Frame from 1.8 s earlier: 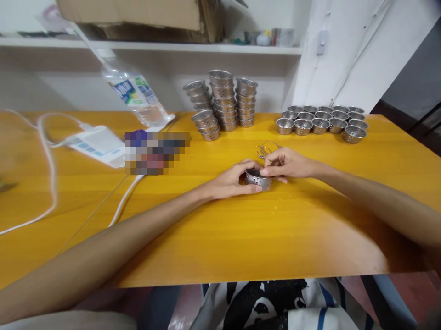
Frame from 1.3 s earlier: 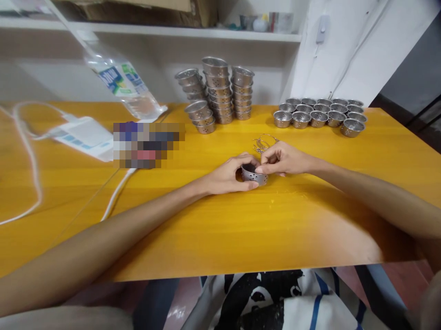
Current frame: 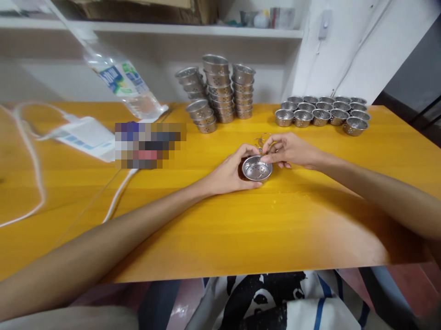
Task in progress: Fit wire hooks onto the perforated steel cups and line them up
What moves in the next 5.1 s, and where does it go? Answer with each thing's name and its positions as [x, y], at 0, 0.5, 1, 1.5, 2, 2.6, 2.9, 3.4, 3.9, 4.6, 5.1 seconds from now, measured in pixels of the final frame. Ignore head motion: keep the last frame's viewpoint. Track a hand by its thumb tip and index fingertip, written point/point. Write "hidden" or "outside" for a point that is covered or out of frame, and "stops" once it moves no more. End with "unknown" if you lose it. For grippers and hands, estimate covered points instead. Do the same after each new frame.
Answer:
perforated steel cup: [257, 169] [260, 168] [261, 169] [259, 167] [299, 141] [337, 126] stops
perforated steel cup: [199, 110] [199, 110] [199, 110] [199, 110] [199, 110] [199, 110] [199, 110] [199, 110] [200, 109] [203, 113] [250, 137]
short stack of steel cups: [204, 121] [204, 121] [204, 121] [204, 121] [204, 121] [204, 121] [204, 121] [204, 121] [204, 121] [214, 124] [213, 126]
curved wire hook: hidden hidden hidden hidden hidden hidden hidden hidden hidden [276, 138] [276, 126]
left hand: [263, 186]/[259, 158] [266, 186]/[257, 153] [265, 185]/[256, 157] [264, 182]/[256, 155] [260, 180]/[258, 138] [258, 177]/[261, 143] [259, 176]/[261, 146] [258, 173]/[262, 147] [208, 126]/[200, 114] [207, 118]/[193, 116] [252, 150]/[236, 142]
right hand: [259, 163]/[265, 154] [265, 169]/[264, 161] [268, 164]/[259, 160] [251, 185]/[248, 166] [297, 149]/[286, 135] [335, 132]/[329, 119] [333, 132]/[330, 117] [331, 130]/[332, 115] [282, 147]/[272, 147] [283, 135]/[280, 137] [283, 122]/[277, 128]

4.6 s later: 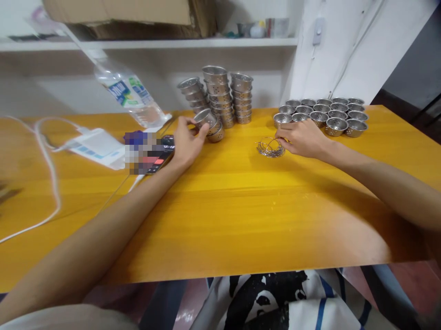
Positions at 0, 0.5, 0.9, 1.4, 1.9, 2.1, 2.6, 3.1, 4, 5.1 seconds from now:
perforated steel cup: [204, 120] [248, 142] [264, 171] stops
curved wire hook: [275, 141] [273, 130] [266, 153] [266, 155] stops
left hand: [208, 125]/[194, 124] [251, 154]/[236, 147] [262, 188]/[255, 157] [263, 187]/[256, 165] [264, 187]/[259, 170] [263, 187]/[259, 170] [264, 187]/[258, 168] [264, 187]/[259, 169] [264, 188]/[254, 165] [264, 188]/[257, 163]
right hand: [281, 138]/[278, 141] [280, 126]/[275, 132] [272, 149]/[278, 156] [270, 154]/[276, 159] stops

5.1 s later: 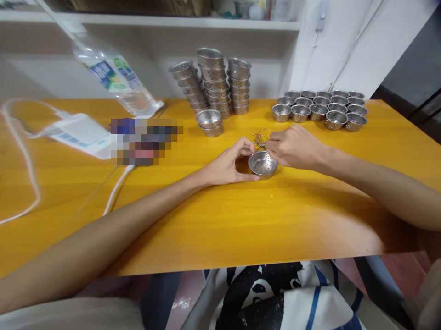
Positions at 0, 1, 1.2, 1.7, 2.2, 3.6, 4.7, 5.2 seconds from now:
perforated steel cup: [263, 164] [262, 165] [261, 165] [248, 162] [246, 162] [315, 121] [319, 121] [319, 121]
curved wire hook: [264, 149] [263, 153] [261, 153] [254, 158] [251, 160] hidden hidden hidden
left hand: [261, 181]/[255, 155] [260, 181]/[262, 161] [260, 179]/[264, 158] [260, 176]/[257, 162] [258, 177]/[254, 163] [256, 159]/[254, 143] [220, 118]/[217, 109] [198, 68]/[176, 78]
right hand: [268, 149]/[272, 152] [267, 149]/[268, 153] [260, 143]/[259, 152] [253, 163]/[262, 166] [249, 171]/[261, 170] [316, 112]/[313, 110] [281, 132]/[279, 131] [277, 145]/[270, 148]

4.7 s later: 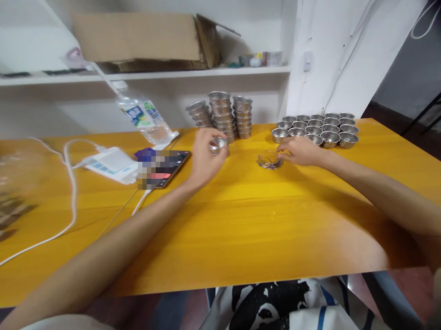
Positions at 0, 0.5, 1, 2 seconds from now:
perforated steel cup: [197, 108] [200, 107] [251, 137] [274, 181]
curved wire hook: hidden [269, 162] [268, 134] [272, 156]
left hand: [227, 144]/[225, 137] [210, 106]/[192, 114] [255, 147]/[234, 148] [279, 192]/[267, 171]
right hand: [281, 152]/[279, 151] [278, 163]/[272, 167] [283, 128]/[273, 129] [281, 150]/[282, 156]

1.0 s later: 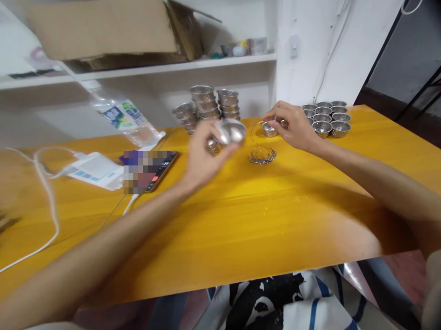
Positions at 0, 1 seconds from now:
perforated steel cup: [231, 132] [262, 177]
curved wire hook: [255, 128] [260, 151]
left hand: [238, 143]/[218, 146] [269, 187]/[256, 167]
right hand: [269, 121]/[259, 122] [269, 144]/[271, 150]

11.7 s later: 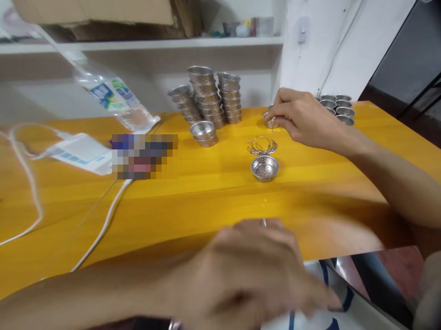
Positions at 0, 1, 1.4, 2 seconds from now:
curved wire hook: [270, 124] [262, 138] [262, 152] [260, 163]
left hand: [304, 247]/[302, 263] [242, 156]/[242, 152] [273, 189]/[265, 151] [271, 185]/[263, 163]
right hand: [274, 119]/[265, 123] [270, 134]/[266, 144] [268, 150]/[266, 155] [271, 158]/[264, 165]

